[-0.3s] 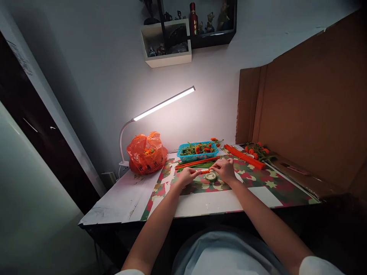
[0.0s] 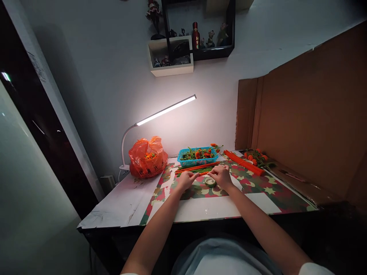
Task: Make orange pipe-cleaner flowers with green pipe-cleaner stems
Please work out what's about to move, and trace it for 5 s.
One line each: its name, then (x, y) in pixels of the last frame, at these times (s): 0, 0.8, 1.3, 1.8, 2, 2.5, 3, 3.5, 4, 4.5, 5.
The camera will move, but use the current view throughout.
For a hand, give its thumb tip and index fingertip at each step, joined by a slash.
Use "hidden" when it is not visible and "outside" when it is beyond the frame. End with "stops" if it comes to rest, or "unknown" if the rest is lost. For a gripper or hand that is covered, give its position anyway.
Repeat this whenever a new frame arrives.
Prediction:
right hand: (207, 171)/(211, 177) (208, 176)/(212, 178) (209, 176)/(211, 179) (211, 170)/(212, 175) (210, 170)/(213, 175) (207, 173)/(207, 174) (208, 169)/(209, 172) (207, 168)/(208, 171) (204, 171)/(205, 174) stops

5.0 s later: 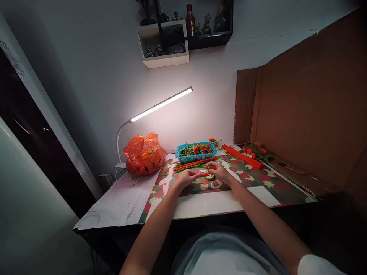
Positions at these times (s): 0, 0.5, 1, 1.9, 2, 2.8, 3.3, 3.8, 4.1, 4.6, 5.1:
orange pipe cleaner: (204, 175) (203, 170) (204, 167) (203, 167) (203, 167) (201, 172) (203, 179) (201, 179) (201, 175) (200, 171) (202, 171)
left hand: (203, 175)/(193, 181) (203, 168)/(195, 177) (202, 165)/(197, 176) (200, 166)/(195, 176) (200, 167)/(195, 176) (198, 172)/(191, 179) (200, 178)/(190, 184) (201, 180)/(190, 182) (201, 176)/(190, 180) (199, 171)/(188, 177) (199, 170)/(190, 177)
right hand: (208, 170)/(205, 170) (210, 165)/(205, 167) (211, 161)/(209, 160) (208, 163)/(206, 163) (208, 164)/(207, 165) (207, 171)/(209, 173) (206, 177)/(207, 178) (206, 178)/(208, 175) (204, 174)/(209, 168) (207, 168)/(210, 161) (209, 166)/(215, 162)

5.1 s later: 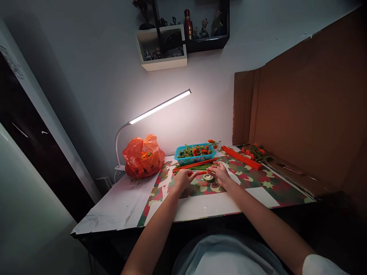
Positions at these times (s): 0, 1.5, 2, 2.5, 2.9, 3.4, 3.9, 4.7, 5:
orange pipe cleaner: (201, 173) (203, 172) (202, 171) (201, 172) (203, 161) (194, 166) (196, 175) (197, 172) (197, 176)
left hand: (198, 172)/(189, 179) (199, 172)/(193, 179) (198, 171)/(191, 180) (199, 172)/(191, 180) (189, 163)/(191, 164) (189, 163)/(190, 160) (194, 169)/(196, 167) (195, 165)/(197, 167) (191, 165)/(193, 163)
right hand: (208, 168)/(214, 163) (209, 163)/(207, 164) (206, 167)/(204, 168) (206, 166)/(205, 166) (209, 163)/(207, 162) (201, 172)/(202, 175) (199, 180)/(197, 181) (196, 180)/(197, 182) (197, 182)/(197, 186)

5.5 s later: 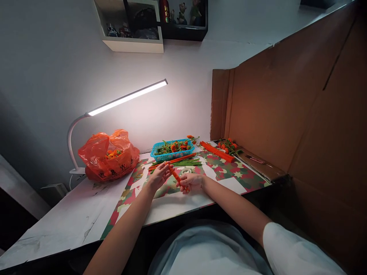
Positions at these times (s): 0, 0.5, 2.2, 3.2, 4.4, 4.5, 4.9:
orange pipe cleaner: (175, 175) (174, 175) (171, 165) (171, 168) stops
left hand: (171, 164)/(169, 164) (172, 165)/(170, 168) (159, 157)/(158, 157) (161, 159)/(159, 163) (162, 159)/(164, 160) (163, 160)/(164, 162) (169, 163)/(167, 167)

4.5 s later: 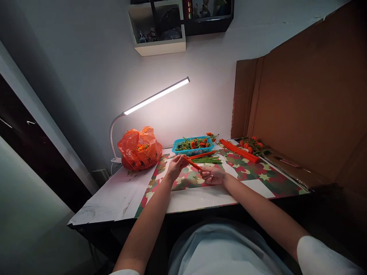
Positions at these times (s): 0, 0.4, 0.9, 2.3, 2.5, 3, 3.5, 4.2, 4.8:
left hand: (184, 155)/(184, 157) (189, 158)/(187, 162) (189, 157)/(188, 162) (184, 155)/(182, 157) (184, 154)/(184, 154) (189, 158)/(187, 157) (190, 158)/(187, 159) (191, 160)/(192, 158) (192, 159)/(192, 159)

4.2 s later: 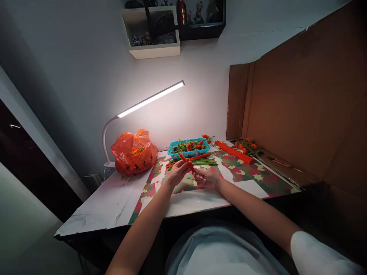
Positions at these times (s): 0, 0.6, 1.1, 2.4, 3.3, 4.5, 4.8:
left hand: (187, 163)/(188, 161) (188, 162)/(188, 161) (192, 165)/(195, 163) (191, 163)/(194, 162) (174, 155)/(176, 154) (193, 163)/(191, 168) (191, 163)/(190, 167)

